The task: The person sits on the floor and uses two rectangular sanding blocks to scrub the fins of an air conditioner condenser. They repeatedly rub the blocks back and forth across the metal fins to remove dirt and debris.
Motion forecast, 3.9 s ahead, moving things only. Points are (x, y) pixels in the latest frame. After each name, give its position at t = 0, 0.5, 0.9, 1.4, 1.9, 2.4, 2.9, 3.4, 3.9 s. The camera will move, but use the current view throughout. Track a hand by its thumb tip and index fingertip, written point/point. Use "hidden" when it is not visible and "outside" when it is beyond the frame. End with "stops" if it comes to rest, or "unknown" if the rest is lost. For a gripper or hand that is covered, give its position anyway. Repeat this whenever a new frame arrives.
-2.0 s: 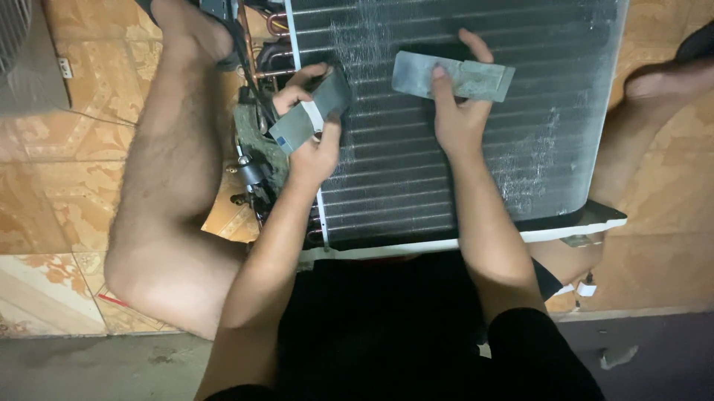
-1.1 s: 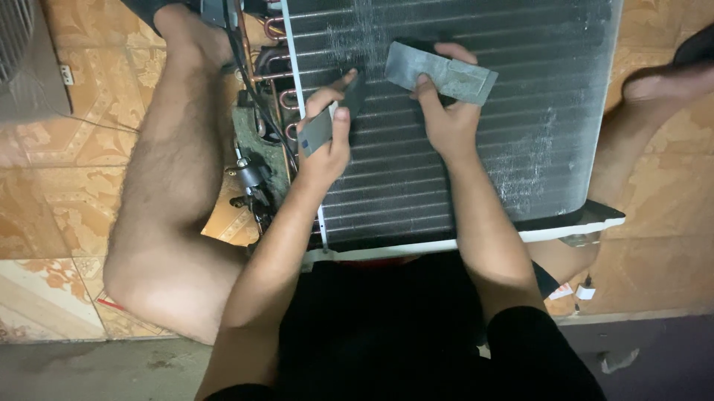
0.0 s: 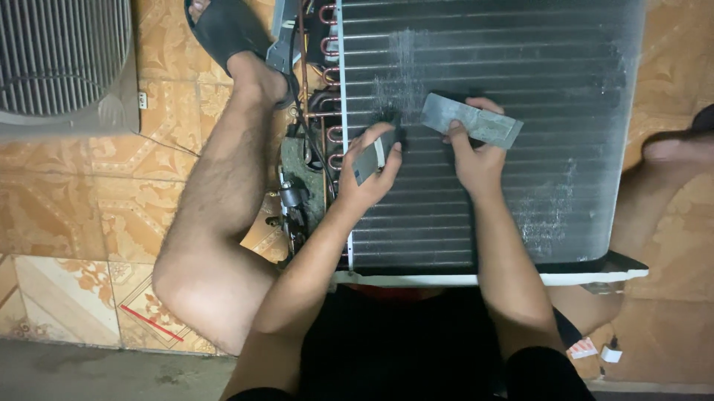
gray rectangular block with white band: (377, 153) (379, 156) (376, 150) (392, 144) (392, 142) (392, 143) (395, 142) (391, 144) (394, 150)
plain gray rectangular block: (471, 120) (472, 122) (473, 122) (470, 122) (472, 122) (467, 128) (463, 129) (452, 138) (446, 147)
left hand: (397, 145)/(394, 128) (397, 145)/(396, 130) (398, 147)/(394, 128) (405, 147)/(399, 124) (410, 142)/(404, 129) (409, 143)/(401, 133) (410, 143)/(405, 129) (407, 144)/(407, 118) (416, 150)/(405, 124)
right hand: (455, 121)/(469, 105) (455, 122)/(468, 106) (457, 121)/(470, 105) (454, 124)/(474, 100) (459, 123)/(472, 102) (449, 130)/(457, 109) (443, 132)/(452, 110) (434, 138)/(442, 109) (429, 145)/(438, 117)

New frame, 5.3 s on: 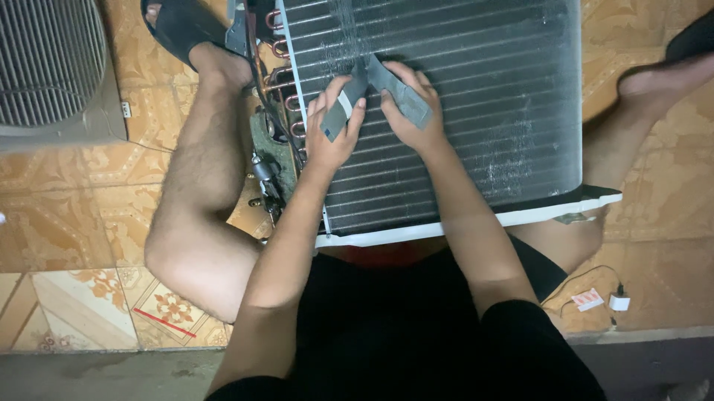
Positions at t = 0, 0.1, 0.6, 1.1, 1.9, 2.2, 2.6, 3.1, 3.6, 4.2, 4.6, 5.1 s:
gray rectangular block with white band: (344, 105) (344, 104) (349, 107) (338, 105) (341, 102) (342, 104) (340, 104) (332, 101) (314, 97) (308, 97) (311, 98) (318, 101)
plain gray rectangular block: (398, 91) (398, 91) (394, 93) (410, 86) (410, 80) (409, 82) (405, 83) (405, 82) (410, 75) (404, 70) (402, 77) (382, 87)
left hand: (361, 102)/(349, 79) (361, 102)/(348, 79) (361, 107)/(353, 81) (349, 102)/(339, 80) (352, 104)/(343, 75) (351, 103)/(342, 76) (350, 104)/(340, 76) (345, 99)/(338, 73) (327, 96)/(317, 70) (323, 97)/(310, 68) (323, 98)/(314, 68) (325, 96)/(328, 77)
right hand: (386, 93)/(387, 65) (387, 95)/(387, 65) (385, 95)/(383, 73) (394, 88)/(397, 65) (391, 83)/(397, 63) (389, 81)/(396, 64) (387, 82)/(391, 65) (387, 81)/(389, 62) (393, 77)/(401, 57) (388, 66)/(386, 53) (381, 78)/(378, 67) (369, 88)/(371, 56)

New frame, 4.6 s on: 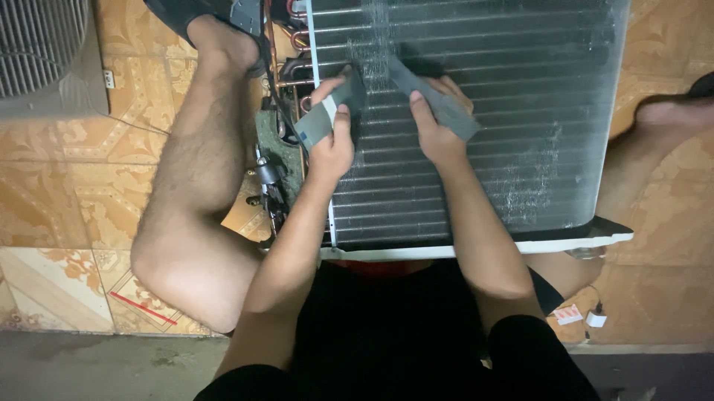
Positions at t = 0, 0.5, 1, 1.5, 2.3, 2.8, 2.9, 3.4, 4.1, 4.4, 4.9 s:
gray rectangular block with white band: (329, 109) (337, 113) (338, 111) (334, 111) (337, 117) (339, 115) (342, 114) stops
plain gray rectangular block: (434, 98) (409, 105) (407, 106) (409, 106) stops
left hand: (342, 109)/(337, 77) (346, 108)/(351, 87) (348, 108)/(355, 88) (344, 106)/(349, 84) (343, 112)/(348, 88) (350, 112)/(348, 97) (350, 112)/(350, 98) (355, 109)/(355, 95) stops
right hand: (410, 96)/(408, 84) (393, 103)/(402, 70) (388, 105)/(393, 76) (393, 106)/(395, 75) (398, 105)/(405, 74) stops

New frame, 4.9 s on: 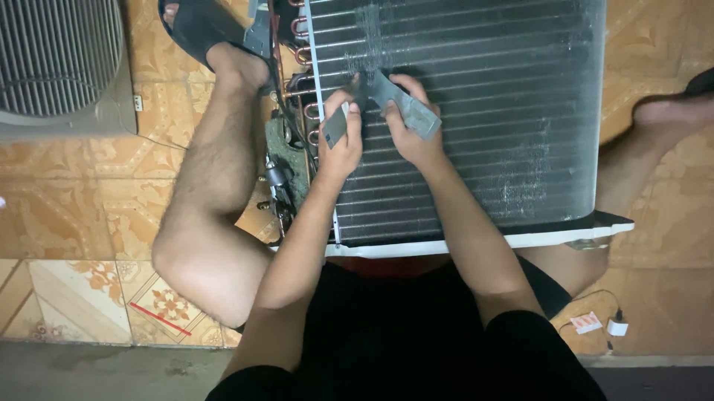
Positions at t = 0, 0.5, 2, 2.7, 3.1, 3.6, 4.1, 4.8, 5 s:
plain gray rectangular block: (405, 106) (403, 104) (401, 102) (403, 104) (404, 104) (400, 103) (545, 135) (579, 193) (577, 197)
right hand: (390, 104)/(393, 77) (388, 103)/(391, 77) (386, 102)/(391, 74) (387, 104)/(391, 74) (388, 105)/(392, 75) (388, 103)/(391, 76) (525, 132)/(545, 107) (572, 180)/(591, 160) (571, 182)/(584, 158)

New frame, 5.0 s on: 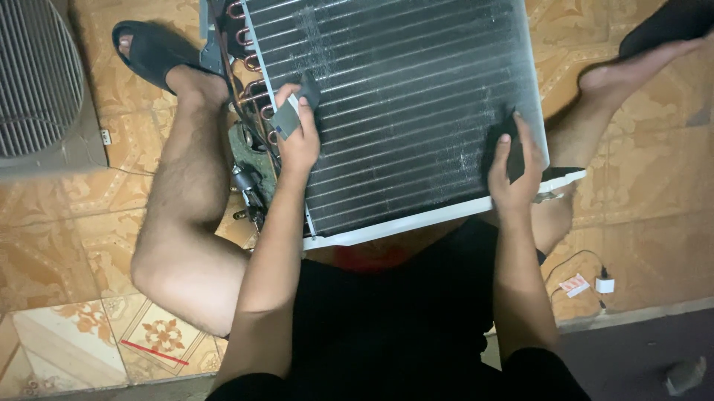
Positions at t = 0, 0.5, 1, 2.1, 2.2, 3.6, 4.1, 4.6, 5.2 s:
gray rectangular block with white band: (293, 105) (295, 113) (295, 115) (283, 61) (289, 66) (353, 137) (348, 140) (336, 134) (336, 134)
plain gray rectangular block: (515, 148) (490, 142) (492, 138) (568, 70) (579, 73) (438, 131) (420, 133) (426, 124) (409, 130)
left hand: (304, 101)/(301, 88) (313, 107)/(303, 90) (307, 112)/(300, 92) (291, 76)/(302, 66) (293, 77)/(309, 66) (341, 146)/(350, 128) (343, 158)/(347, 127) (332, 149)/(322, 116) (327, 152)/(319, 117)
right hand: (506, 135)/(514, 112) (485, 139)/(492, 118) (483, 134)/(485, 117) (583, 74)/(591, 54) (585, 64)/(598, 52) (450, 148)/(434, 112) (425, 148)/(416, 110) (433, 135)/(422, 103) (417, 143)/(407, 109)

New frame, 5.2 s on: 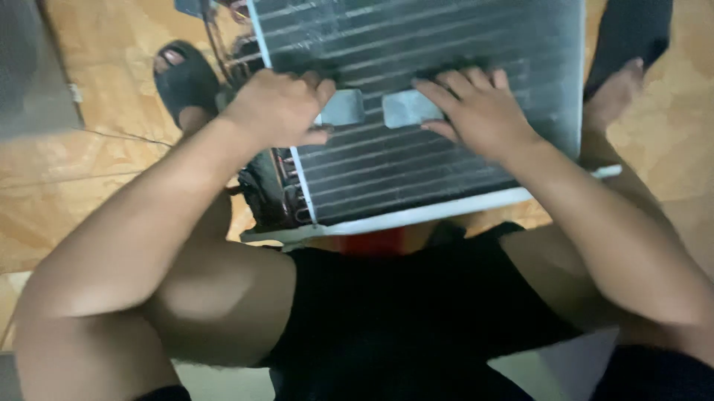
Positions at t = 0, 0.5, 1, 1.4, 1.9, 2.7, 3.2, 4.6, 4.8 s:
gray rectangular block with white band: (334, 108) (294, 78) (285, 66) (279, 77) (290, 88) (350, 106) (379, 118) stops
plain gray rectangular block: (421, 107) (449, 102) (445, 101) (446, 98) (524, 55) (447, 107) (441, 107) (433, 108) (435, 110)
left hand: (323, 129)/(314, 85) (287, 98)/(269, 61) (277, 87)/(264, 47) (266, 98)/(262, 54) (279, 110)/(273, 75) (348, 126)/(338, 86) (378, 133)/(362, 96) (375, 140)/(372, 103) (377, 140)/(374, 105)
right hand: (429, 123)/(421, 82) (456, 124)/(452, 74) (454, 119)/(447, 77) (454, 117)/(446, 75) (530, 86)/(529, 32) (464, 123)/(451, 80) (462, 125)/(444, 83) (447, 126)/(440, 98) (448, 126)/(442, 100)

